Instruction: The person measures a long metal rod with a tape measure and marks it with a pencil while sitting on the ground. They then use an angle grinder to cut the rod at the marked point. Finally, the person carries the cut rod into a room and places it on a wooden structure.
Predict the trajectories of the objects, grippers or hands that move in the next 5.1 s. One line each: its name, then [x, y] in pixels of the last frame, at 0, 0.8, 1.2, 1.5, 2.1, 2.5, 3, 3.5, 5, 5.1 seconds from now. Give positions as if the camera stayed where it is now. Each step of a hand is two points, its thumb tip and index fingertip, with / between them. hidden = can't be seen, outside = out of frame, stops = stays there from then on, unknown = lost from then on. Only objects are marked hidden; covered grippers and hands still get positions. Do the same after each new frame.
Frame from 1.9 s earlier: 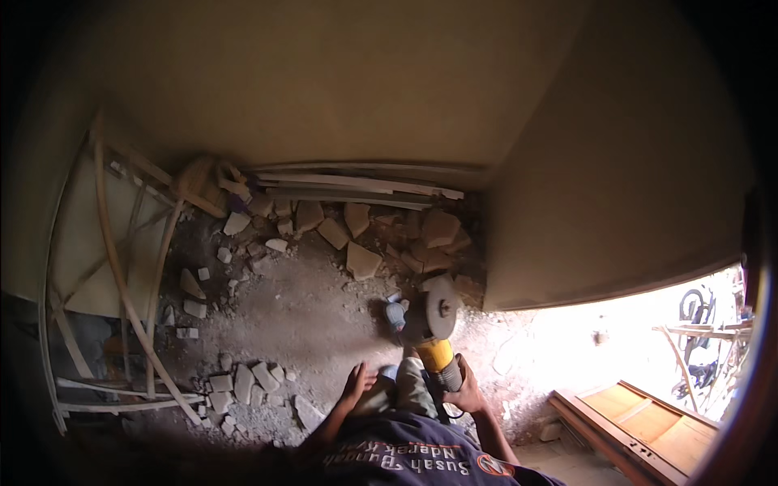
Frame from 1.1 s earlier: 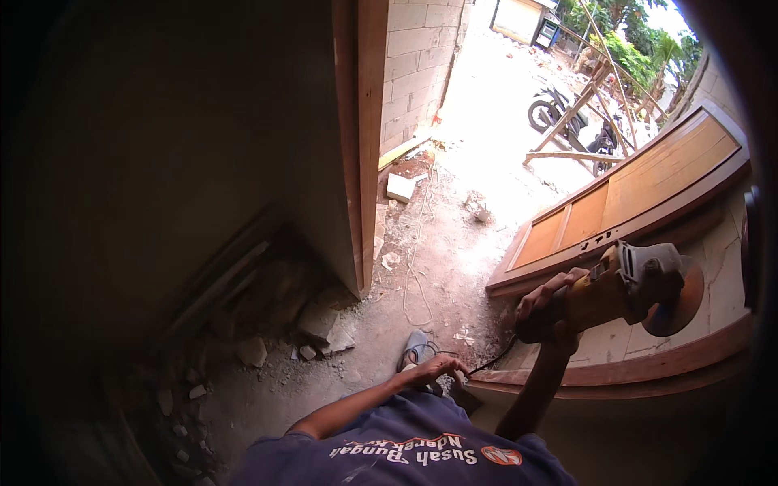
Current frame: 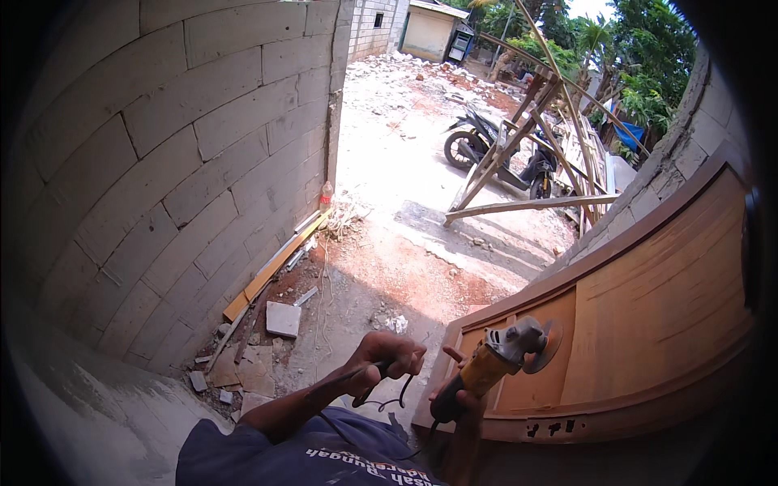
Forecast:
yellow angle grinder: [490, 367] [451, 94] [446, 82] [438, 73] [416, 79] [408, 71] [392, 78] [385, 80] [379, 89] [379, 89]
left hand: [362, 380]/[388, 377] [395, 124]/[388, 119] [358, 184]/[354, 187] [357, 162]/[354, 165] [355, 148]/[353, 151] [352, 134]/[350, 137] [344, 99]/[343, 100] [339, 93]/[337, 95] [402, 79]/[402, 80] [403, 81]/[404, 82]
right hand: [463, 399]/[464, 365] [441, 133]/[434, 131] [452, 120]/[452, 121] [444, 97]/[444, 100] [417, 86]/[418, 88] [410, 82]/[411, 84] [395, 99]/[396, 102] [381, 105]/[380, 107] [372, 93]/[369, 94] [372, 93]/[369, 94]

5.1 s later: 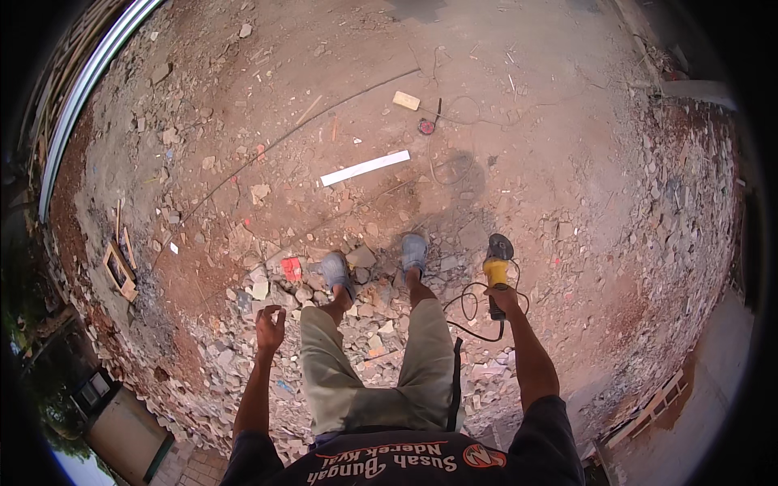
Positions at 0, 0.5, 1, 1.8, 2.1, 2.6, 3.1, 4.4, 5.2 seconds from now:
yellow angle grinder: [496, 272] [463, 228] [461, 218] [468, 223] stops
red and black tape measure: [427, 126] [427, 126] [427, 126] [427, 126] [434, 120] [392, 154] [339, 183] [352, 192] [331, 186]
long thin metal rod: [338, 216] [338, 216] [338, 216] [370, 201] [361, 207] [368, 188] [354, 201] [357, 195] [318, 220]
left hand: [282, 312]/[278, 309] [282, 240]/[278, 233] [307, 234]/[302, 228] [307, 237]/[304, 232] [307, 239]/[304, 234] [318, 220]/[316, 215] [348, 195]/[344, 177] [357, 199]/[354, 180] [336, 192]/[334, 188]
right hand: [485, 293]/[490, 294] [454, 240]/[462, 243] [455, 225]/[471, 226] [442, 151]/[450, 144] [429, 127]/[441, 116] [388, 160]/[390, 147] [352, 181]/[347, 174] [364, 176]/[361, 179] [485, 147]/[484, 147]

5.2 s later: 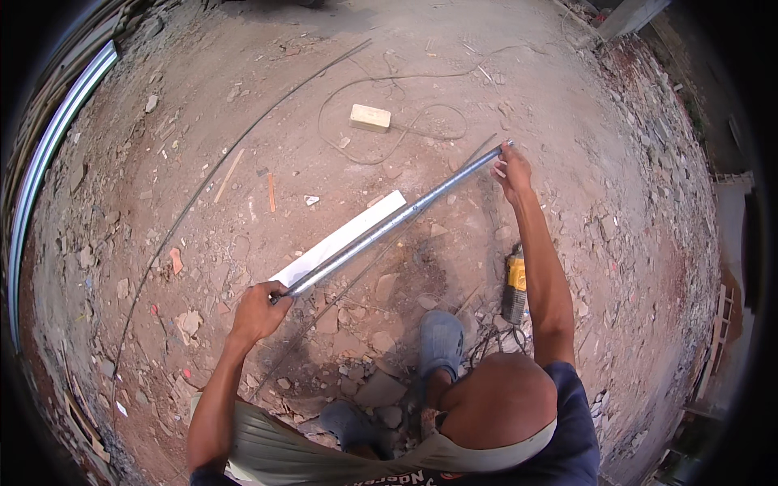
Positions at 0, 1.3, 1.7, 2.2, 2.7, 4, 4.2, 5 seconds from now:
red and black tape measure: [277, 295] [293, 322] [245, 344] [253, 376] [260, 365] [276, 359] stops
left hand: [286, 302]/[282, 296] [303, 322]/[300, 321] [251, 347]/[252, 341] [258, 376]/[257, 373] [264, 366]/[262, 362] [281, 361]/[281, 357] stops
right hand: [496, 143]/[490, 150] [419, 214]/[417, 218] [386, 252]/[385, 248] [352, 274]/[352, 279] [378, 236]/[376, 240] [401, 294]/[398, 283] stops

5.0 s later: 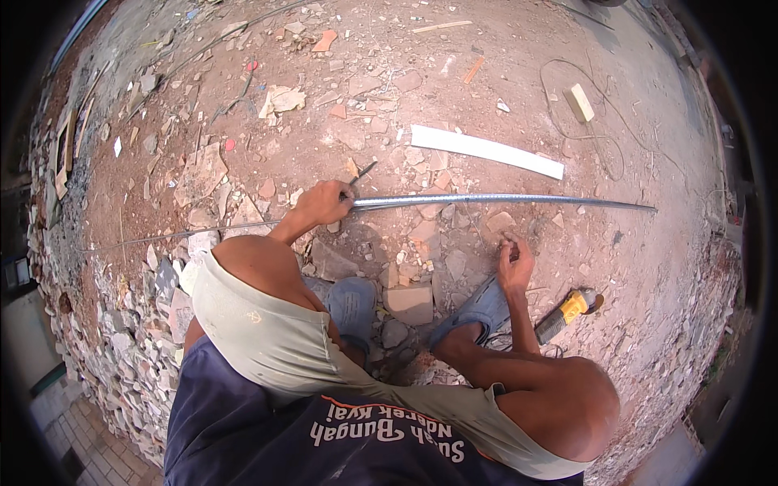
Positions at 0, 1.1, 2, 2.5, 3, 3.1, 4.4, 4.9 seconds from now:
red and black tape measure: [344, 199] [316, 202] [365, 197] [363, 201] [320, 210] [310, 213] stops
flat white strip: [490, 149] [490, 149] [490, 149] [490, 149] [490, 149] [490, 149] [492, 154] [557, 183]
left hand: [347, 203]/[347, 199] [322, 205]/[319, 201] [374, 202]/[369, 197] [369, 209]/[366, 197] [330, 216]/[328, 204] [319, 220]/[316, 209] stops
right hand: [506, 242]/[506, 234] [505, 244]/[506, 238] [547, 211]/[545, 208] [543, 213]/[540, 210] [549, 229]/[547, 225] [548, 232]/[546, 228] [500, 164]/[503, 148] [559, 217]/[566, 216]

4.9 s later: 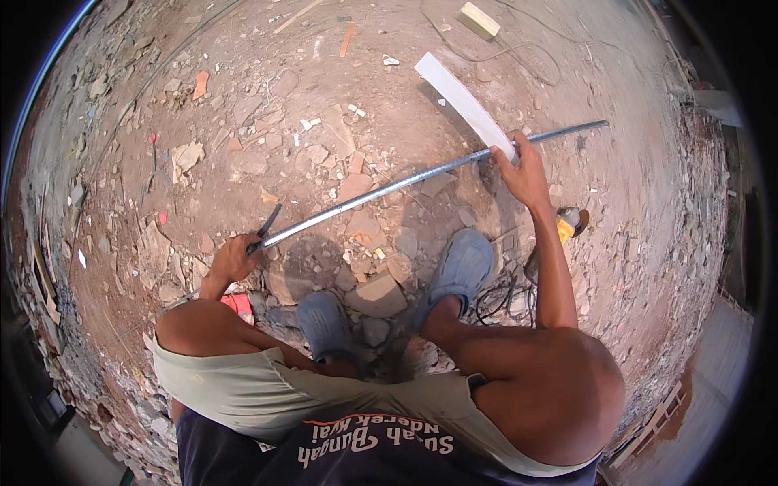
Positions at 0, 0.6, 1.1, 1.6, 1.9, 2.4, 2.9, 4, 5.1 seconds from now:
red and black tape measure: [253, 248] [252, 247] [244, 257] [256, 245] [262, 239] [277, 254] [274, 257] [266, 236] [266, 235]
flat white strip: [477, 115] [528, 206] [529, 199] [543, 223] [536, 225] stops
left hand: [262, 252]/[256, 240] [263, 252]/[256, 242] [254, 257]/[250, 250] [263, 248]/[260, 240] [270, 242]/[265, 236] [284, 258]/[280, 251] [282, 262]/[276, 255] [275, 244]/[273, 241] [273, 244]/[271, 240]
right hand: [496, 150]/[504, 146] [521, 213]/[522, 214] [524, 208]/[527, 210] [534, 221]/[535, 221] [533, 220]/[540, 218] [544, 159]/[538, 155] [530, 159]/[524, 157] [528, 184]/[529, 178] [478, 191]/[482, 164]

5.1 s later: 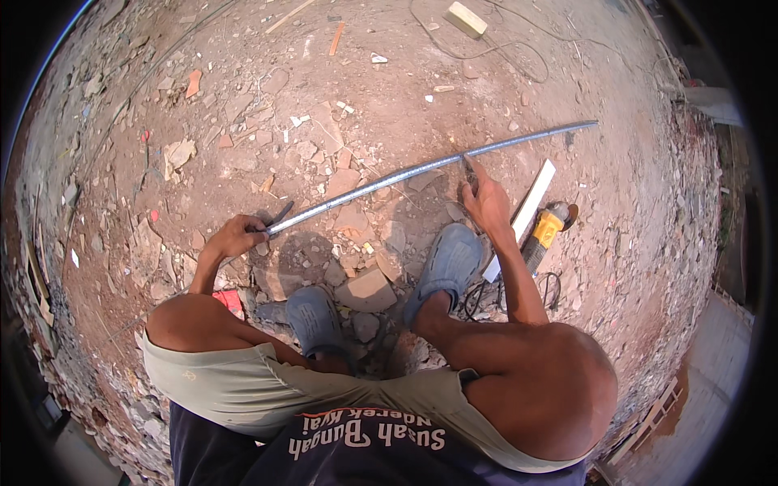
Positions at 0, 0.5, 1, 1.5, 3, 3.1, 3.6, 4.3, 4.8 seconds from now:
small pale stick: [444, 89] [444, 89] [444, 89] [444, 89] [444, 89] [444, 89] [422, 112] [412, 145] [427, 149]
right hand: [468, 186]/[471, 159] [459, 189]/[460, 157] [442, 198]/[440, 165] [429, 201]/[427, 171] [452, 153]/[461, 147] [452, 115]/[459, 103] [426, 123]/[429, 114] [417, 146]/[415, 137] [434, 148]/[431, 141]

